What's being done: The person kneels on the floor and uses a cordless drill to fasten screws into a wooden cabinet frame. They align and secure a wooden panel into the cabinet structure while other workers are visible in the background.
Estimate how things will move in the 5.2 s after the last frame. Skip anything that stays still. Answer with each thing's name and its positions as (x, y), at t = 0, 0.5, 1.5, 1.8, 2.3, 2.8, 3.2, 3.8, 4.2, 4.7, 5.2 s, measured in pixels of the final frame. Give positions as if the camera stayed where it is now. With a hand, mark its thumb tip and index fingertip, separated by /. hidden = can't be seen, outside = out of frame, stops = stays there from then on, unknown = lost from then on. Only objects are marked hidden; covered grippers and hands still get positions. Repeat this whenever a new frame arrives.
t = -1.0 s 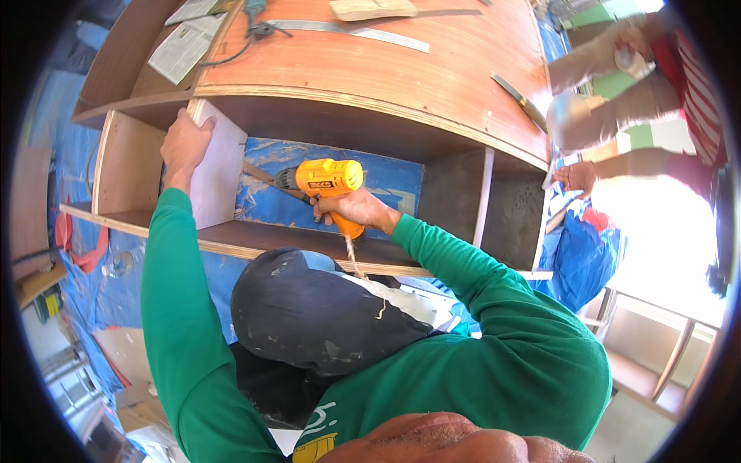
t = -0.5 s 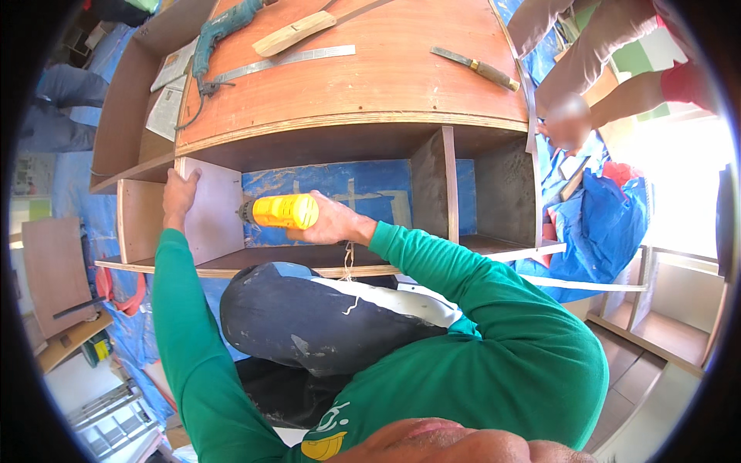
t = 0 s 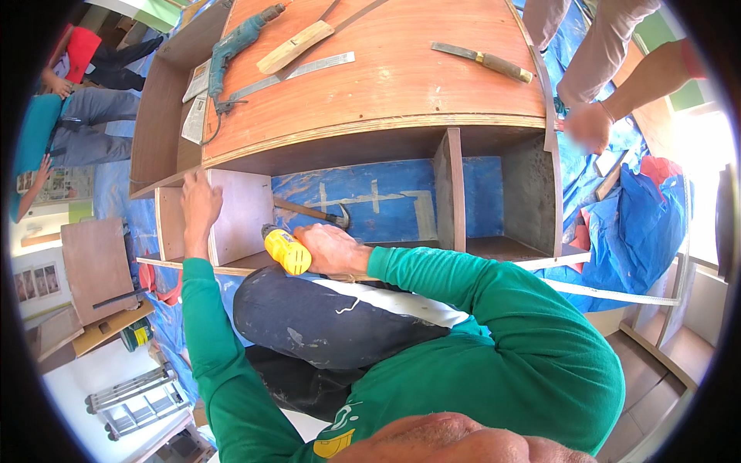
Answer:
yellow-orange cordless drill: (286, 249) (276, 250) (282, 252) (287, 254) (287, 254) (289, 252) (292, 252) (290, 255) (296, 248) (308, 187) (308, 185)
left hand: (221, 188)/(203, 167) (408, 244)/(411, 217) (409, 255)/(420, 239) (409, 253)/(418, 241) (409, 252)/(416, 241) (415, 251)/(420, 242) (491, 407)/(521, 404) (451, 286)/(472, 271) (423, 304)/(444, 283) (227, 192)/(206, 194) (230, 175)/(212, 176)
right hand: (300, 260)/(303, 247) (300, 256)/(301, 249) (315, 250)/(315, 250) (315, 257)/(313, 253) (316, 256)/(315, 251) (318, 254)/(319, 249) (306, 260)/(310, 252) (307, 263)/(313, 253) (301, 253)/(308, 245) (299, 206)/(298, 202) (297, 198)/(298, 197)

